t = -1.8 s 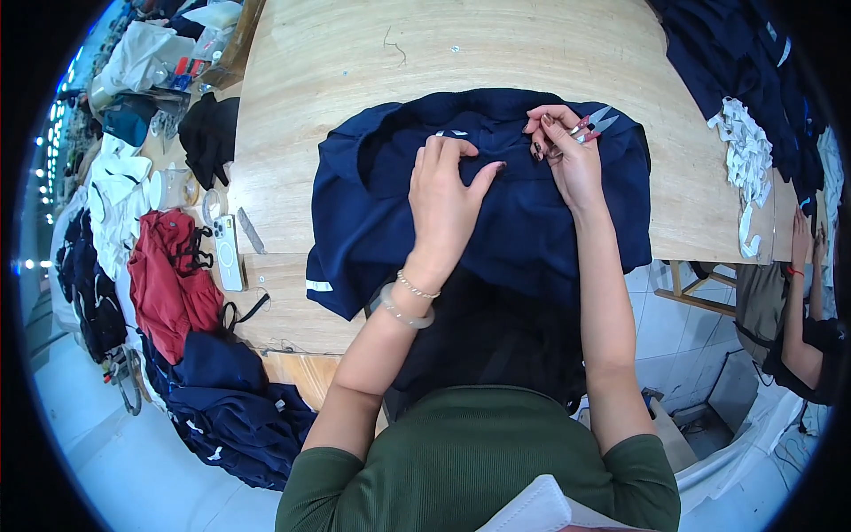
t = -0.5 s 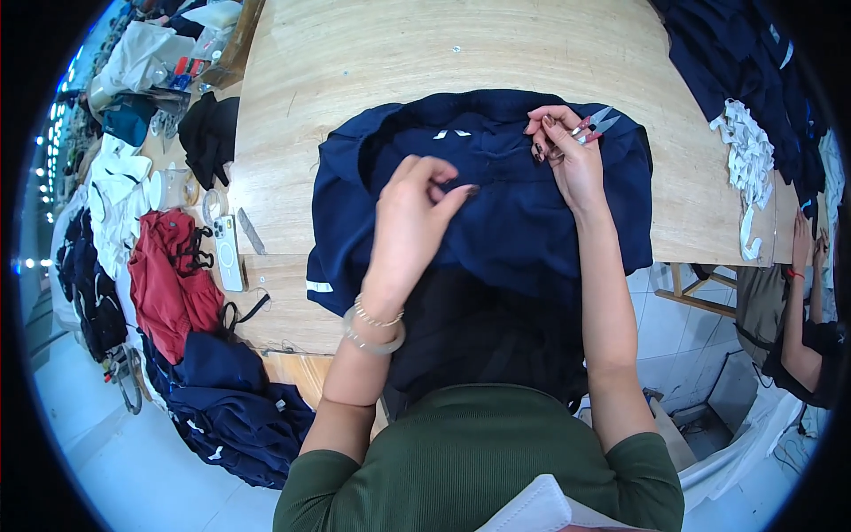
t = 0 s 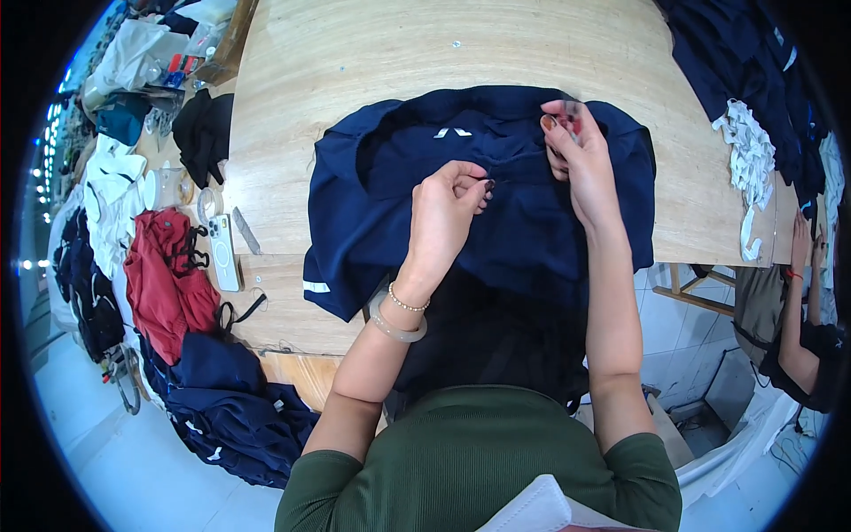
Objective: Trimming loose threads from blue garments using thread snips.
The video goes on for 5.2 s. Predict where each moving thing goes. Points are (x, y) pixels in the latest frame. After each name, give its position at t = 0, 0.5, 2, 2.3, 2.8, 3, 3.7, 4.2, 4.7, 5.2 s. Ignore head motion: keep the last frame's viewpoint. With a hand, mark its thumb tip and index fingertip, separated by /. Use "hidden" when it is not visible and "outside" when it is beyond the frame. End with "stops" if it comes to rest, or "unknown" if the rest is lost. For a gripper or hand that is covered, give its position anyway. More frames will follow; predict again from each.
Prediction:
red-handled thread snips: (570, 117) (529, 180) (552, 166) (536, 172) (511, 172) (508, 169) (519, 180) (511, 172) stops
left hand: (481, 179)/(483, 180) (486, 181)/(493, 184) (436, 173)/(425, 168) (480, 166)/(475, 162) (475, 169)/(478, 167) (476, 171)/(478, 168) (472, 168)/(477, 166) (473, 170)/(476, 171) stops
right hand: (551, 120)/(540, 118) (541, 176)/(535, 199) (563, 154)/(546, 182) (548, 162)/(535, 189) (519, 165)/(515, 191) (517, 161)/(513, 188) (529, 170)/(522, 193) (523, 165)/(518, 191) stops

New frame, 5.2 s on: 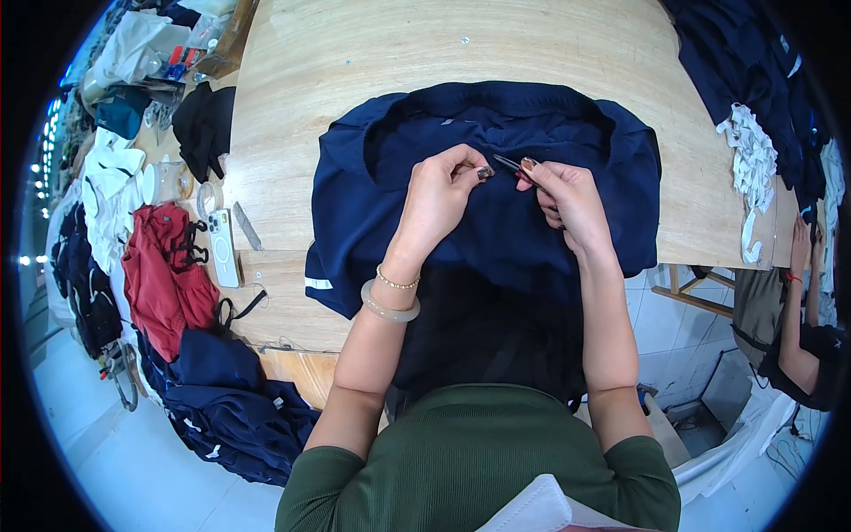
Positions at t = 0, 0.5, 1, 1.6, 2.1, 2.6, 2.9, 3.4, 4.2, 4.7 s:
navy blue shorts: (488, 202) (494, 196) (506, 196) (495, 195) stops
red-handled thread snips: (517, 169) (563, 129) (549, 99) (550, 99) (529, 145) (513, 144) (514, 144) (559, 127) (565, 126) (566, 126)
left hand: (479, 171)/(481, 172) (477, 210)/(481, 206) (498, 140)/(485, 134) (484, 136)/(472, 135) (474, 135)/(474, 130) (477, 137)/(477, 132) (476, 136)/(476, 131) (473, 144)/(473, 141) (438, 110)/(426, 109) (427, 107)/(423, 106)
right hand: (529, 162)/(523, 189) (578, 121)/(546, 139) (564, 88)/(535, 103) (563, 86)/(536, 103) (538, 131)/(532, 160) (521, 135)/(518, 163) (523, 134)/(518, 160) (574, 116)/(548, 141) stops

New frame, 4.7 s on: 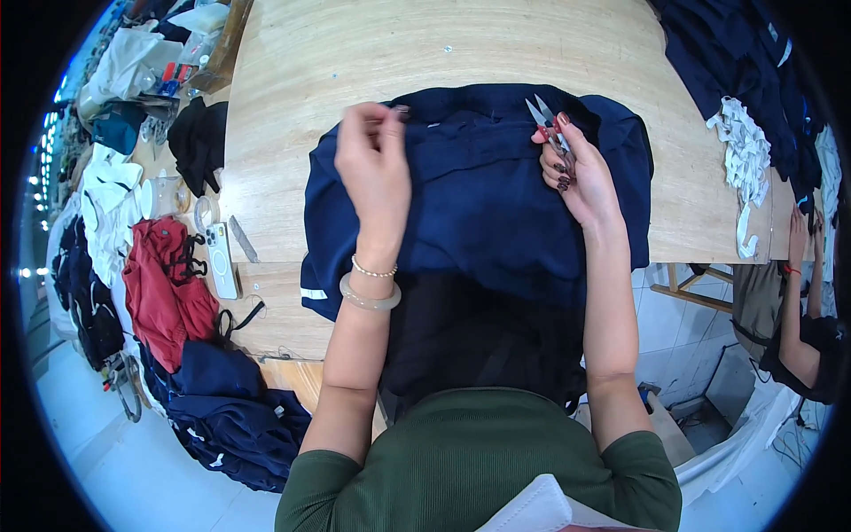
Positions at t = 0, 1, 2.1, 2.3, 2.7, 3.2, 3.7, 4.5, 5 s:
red-handled thread snips: (551, 129) (548, 134) (519, 112) (509, 109) (537, 131) (516, 144) (510, 148) (515, 136) (518, 126)
left hand: (409, 119)/(405, 117) (474, 148)/(467, 143) (476, 151)/(476, 131) (481, 145)/(480, 134) (474, 134)/(472, 131) (476, 131)/(476, 128) (475, 130)/(475, 129) (474, 130)/(474, 128) (457, 127)/(457, 127)
right hand: (564, 118)/(536, 142) (561, 124)/(533, 146) (491, 130)/(491, 127) (487, 124)/(486, 123) (536, 136)/(545, 128) (518, 150)/(530, 142) (511, 155)/(527, 147) (517, 143)/(531, 135) (520, 135)/(532, 125)

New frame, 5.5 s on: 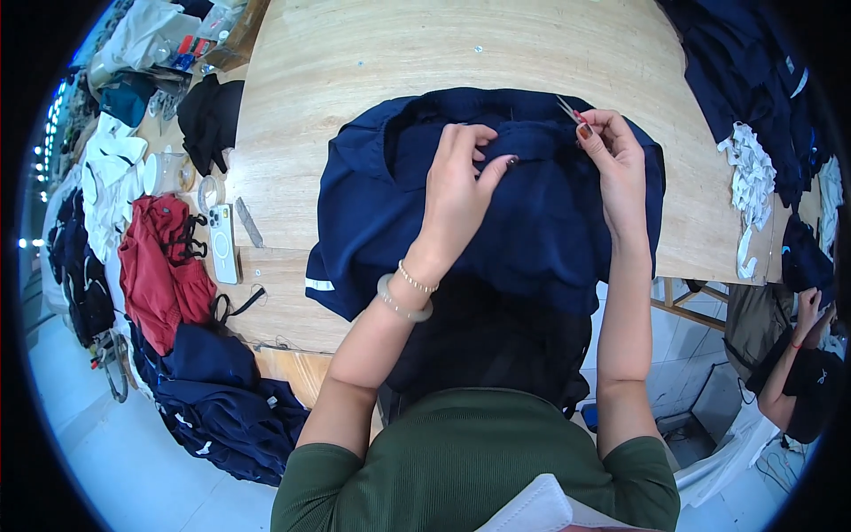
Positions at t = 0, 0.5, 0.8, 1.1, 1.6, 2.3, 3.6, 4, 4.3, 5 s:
navy blue shorts: (495, 206) (492, 202) (492, 202) (492, 202) (484, 197) (492, 212) (494, 224) stops
red-handled thread snips: (574, 114) (574, 124) (576, 122) (580, 124) (634, 146) hidden (630, 159) (619, 159) (587, 153) (546, 175)
left hand: (510, 162)/(501, 156) (425, 144)/(431, 142) (472, 161)/(469, 143) (505, 251)/(508, 255) (394, 143)/(365, 139) (240, 158)/(256, 147) (528, 181)/(516, 153) (524, 167)/(516, 154) (518, 145)/(507, 145) (510, 138)/(508, 140)
right hand: (578, 127)/(577, 122) (578, 135)/(575, 131) (584, 130)/(575, 131) (586, 129)/(578, 131) (614, 134)/(631, 139) (720, 160)/(717, 151) (610, 167)/(604, 158) (602, 165)/(595, 162) (589, 164)/(585, 158) (540, 178)/(553, 181)

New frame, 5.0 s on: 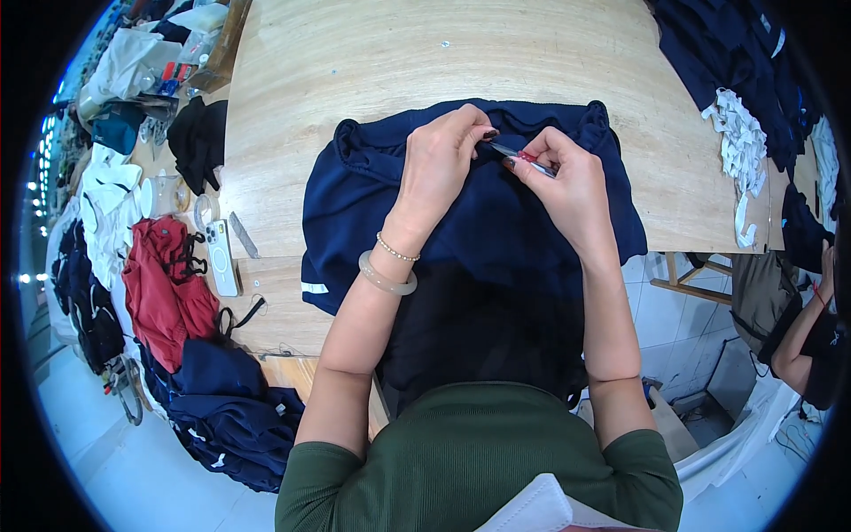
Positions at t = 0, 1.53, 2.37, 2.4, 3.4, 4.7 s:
navy blue shorts: (476, 209) (474, 207) (484, 194) (484, 194) (483, 203) (463, 209)
red-handled thread snips: (523, 158) (508, 158) (666, 125) (656, 121) (682, 159) (545, 119)
left hand: (482, 127)/(480, 128) (484, 129)/(484, 132) (396, 130)/(393, 121) (388, 123)/(386, 111) (319, 147)/(333, 136) (460, 141)/(459, 129)
right hand: (517, 162)/(531, 164) (504, 160)/(519, 159) (646, 115)/(644, 107) (635, 110)/(635, 101) (648, 152)/(647, 131) (545, 129)/(552, 113)

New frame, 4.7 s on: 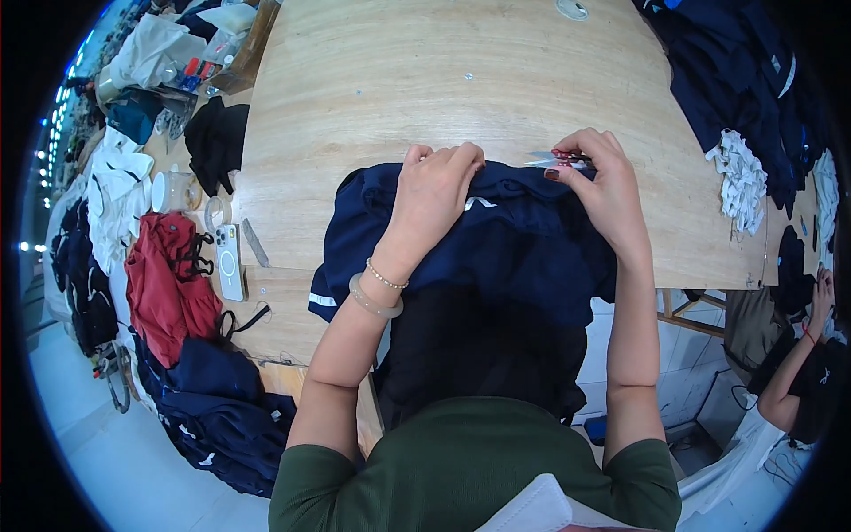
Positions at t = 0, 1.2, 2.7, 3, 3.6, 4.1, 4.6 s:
navy blue shorts: (476, 239) (476, 236) (477, 239) (478, 239) (479, 240) (490, 242) (493, 245)
red-handled thread snips: (560, 160) (540, 158) (531, 151) (513, 152) (507, 152) (664, 158) (631, 199)
left hand: (478, 174)/(478, 161) (480, 163)/(478, 161) (478, 163)/(477, 157) (478, 161)/(477, 154) (477, 161)/(476, 156) (538, 201)/(532, 193) (548, 199)/(546, 196)
right hand: (559, 169)/(567, 154) (537, 163)/(547, 155) (531, 155)/(534, 146) (521, 154)/(523, 146) (516, 152)/(517, 144) (669, 168)/(658, 158) (635, 212)/(631, 195)

